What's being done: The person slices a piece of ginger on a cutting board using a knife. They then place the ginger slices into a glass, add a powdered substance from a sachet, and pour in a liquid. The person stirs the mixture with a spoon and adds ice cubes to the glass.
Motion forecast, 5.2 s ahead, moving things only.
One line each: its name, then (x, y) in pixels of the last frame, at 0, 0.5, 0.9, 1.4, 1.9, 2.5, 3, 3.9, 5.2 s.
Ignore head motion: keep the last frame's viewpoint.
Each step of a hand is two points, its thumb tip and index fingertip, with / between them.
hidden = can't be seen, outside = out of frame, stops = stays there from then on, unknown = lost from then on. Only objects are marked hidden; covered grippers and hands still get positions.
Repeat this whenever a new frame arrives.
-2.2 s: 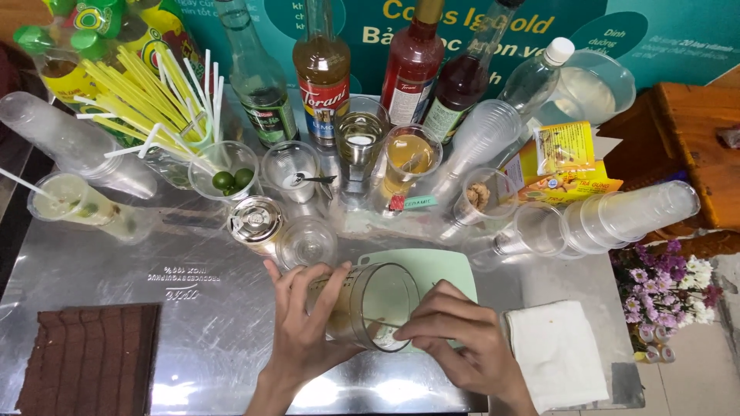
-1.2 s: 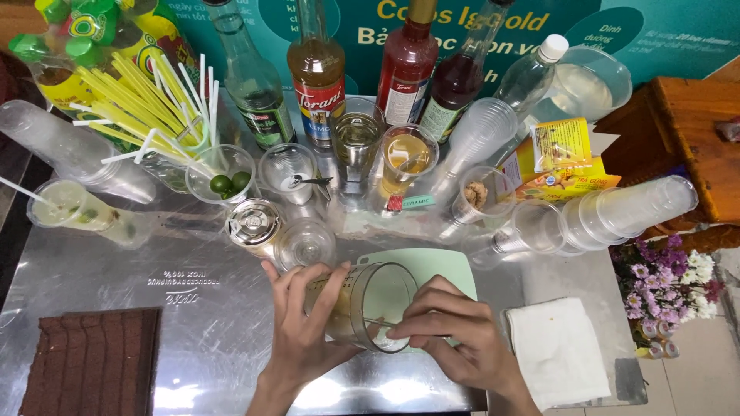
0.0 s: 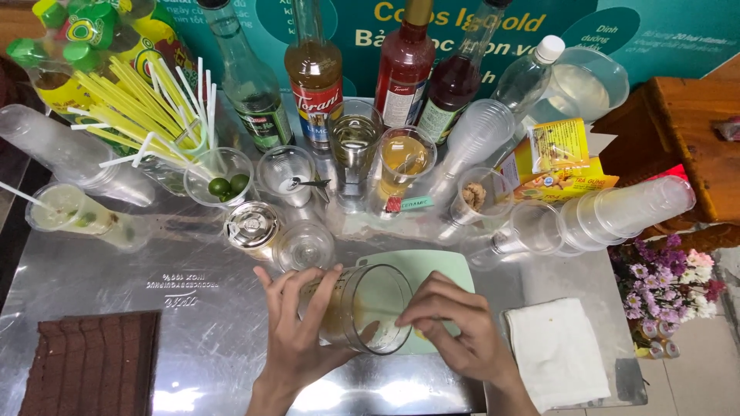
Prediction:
long metal spoon: (395, 314) (393, 307) (396, 309) (393, 326) (398, 319) (396, 318) (392, 330) (391, 335) (393, 323)
left hand: (376, 324)/(338, 272) (379, 331)/(341, 275) (379, 329)/(341, 273) (382, 334)/(349, 276) (383, 336)/(347, 275) (381, 329)/(345, 275) (386, 337)/(348, 280) (387, 335)/(346, 276) (379, 330)/(343, 277)
right hand: (418, 320)/(397, 322) (416, 316)/(391, 313) (415, 317)/(397, 317) (415, 335)/(395, 329) (418, 326)/(403, 328) (418, 328)/(399, 327) (413, 332)/(389, 334) (413, 342)/(390, 343) (416, 324)/(394, 327)

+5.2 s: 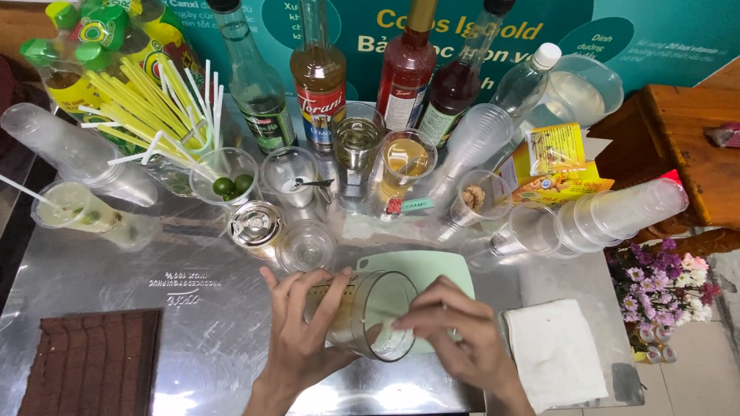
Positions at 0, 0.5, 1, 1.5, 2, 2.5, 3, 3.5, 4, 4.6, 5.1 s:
clear drinking glass: (360, 312) (360, 314) (361, 314) (363, 316) (367, 314) (365, 314) (365, 314) (373, 317) (376, 317) (403, 280) (404, 275)
long metal spoon: (395, 318) (395, 328) (401, 315) (397, 325) (397, 330) (402, 322) (403, 312) (392, 331) (405, 319) (432, 291) (443, 301)
left hand: (381, 327)/(346, 274) (381, 331)/(347, 275) (382, 327)/(349, 274) (380, 331)/(350, 279) (385, 344)/(351, 276) (386, 328)/(352, 275) (386, 329)/(352, 275) (391, 335)/(359, 279) (393, 322)/(358, 273) (420, 291)/(387, 239) (403, 278)/(390, 238)
right hand: (418, 319)/(396, 321) (418, 329)/(397, 335) (421, 320)/(403, 323) (420, 325)/(396, 330) (420, 334)/(399, 335) (425, 328)/(407, 327) (423, 323)/(407, 320) (416, 331)/(395, 333) (420, 337)/(407, 329) (440, 306)/(427, 296) (476, 307)/(458, 310)

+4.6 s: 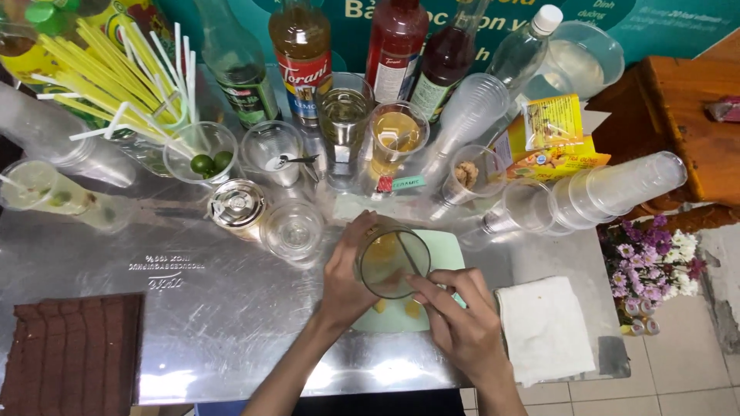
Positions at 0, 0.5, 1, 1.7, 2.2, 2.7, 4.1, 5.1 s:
clear drinking glass: (388, 261) (390, 256) (375, 264) (371, 262) (339, 282) (362, 299) (368, 298) (370, 297)
long metal spoon: (417, 273) (430, 282) (431, 302) (451, 293) (463, 282) (382, 316) (389, 294) (393, 294)
left hand: (406, 272)/(372, 220) (390, 259)/(375, 219) (392, 277)/(360, 225) (383, 281)/(349, 229) (366, 305)/(310, 255) (377, 306)/(343, 261) (380, 313)/(355, 261) (382, 313)/(358, 261)
right hand: (426, 288)/(411, 278) (463, 288)/(445, 291) (464, 324)/(448, 320) (507, 290)/(485, 299) (533, 299)/(506, 294) (387, 334)/(379, 329) (400, 293)/(395, 299) (394, 305)/(388, 303)

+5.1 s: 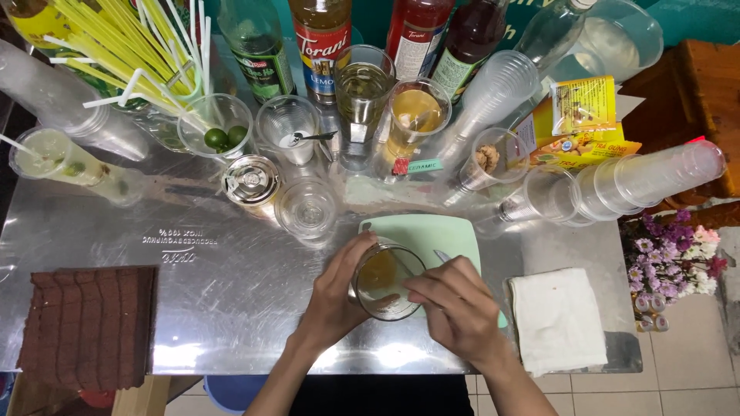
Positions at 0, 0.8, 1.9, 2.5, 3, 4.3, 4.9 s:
long metal spoon: (412, 275) (406, 282) (403, 281) (410, 278) (408, 288) (405, 287) (409, 291)
right hand: (413, 286)/(407, 284) (405, 286)/(407, 287) (406, 281)/(408, 287) (409, 292)/(409, 285) (419, 301)/(415, 295) (417, 290)/(411, 297) (430, 303)/(411, 307)

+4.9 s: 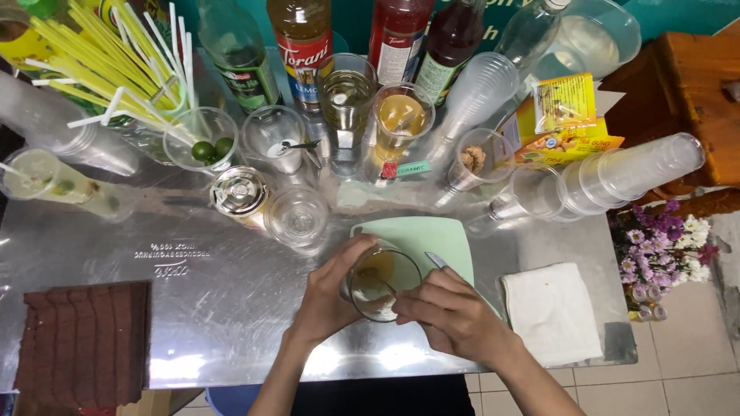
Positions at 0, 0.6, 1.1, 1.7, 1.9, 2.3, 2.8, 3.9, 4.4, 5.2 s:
long metal spoon: (394, 294) (393, 287) (386, 290) (401, 276) (402, 283) (408, 279) (396, 284) (397, 286) (393, 281) (392, 293)
right hand: (415, 304)/(396, 310) (398, 294)/(395, 294) (419, 300)/(390, 312) (404, 290)/(403, 286) (412, 292)/(409, 292) (412, 292)/(410, 288) (403, 294)/(400, 292) (406, 297)/(402, 297) (398, 289)/(394, 289) (396, 315)/(393, 312)

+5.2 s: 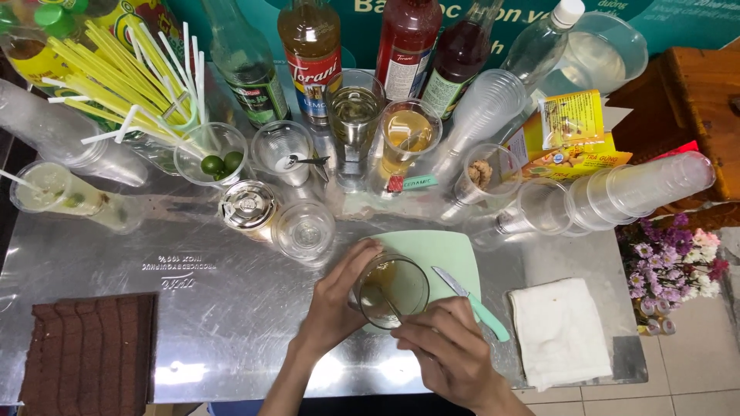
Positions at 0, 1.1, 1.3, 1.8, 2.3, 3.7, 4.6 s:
long metal spoon: (397, 312) (402, 305) (416, 310) (406, 293) (408, 303) (392, 297) (408, 295)
right hand: (400, 335)/(397, 332) (408, 316)/(403, 318) (430, 322)/(421, 324) (404, 311)/(402, 307) (418, 314)/(411, 318) (400, 304)/(385, 312) (408, 309)/(405, 305)

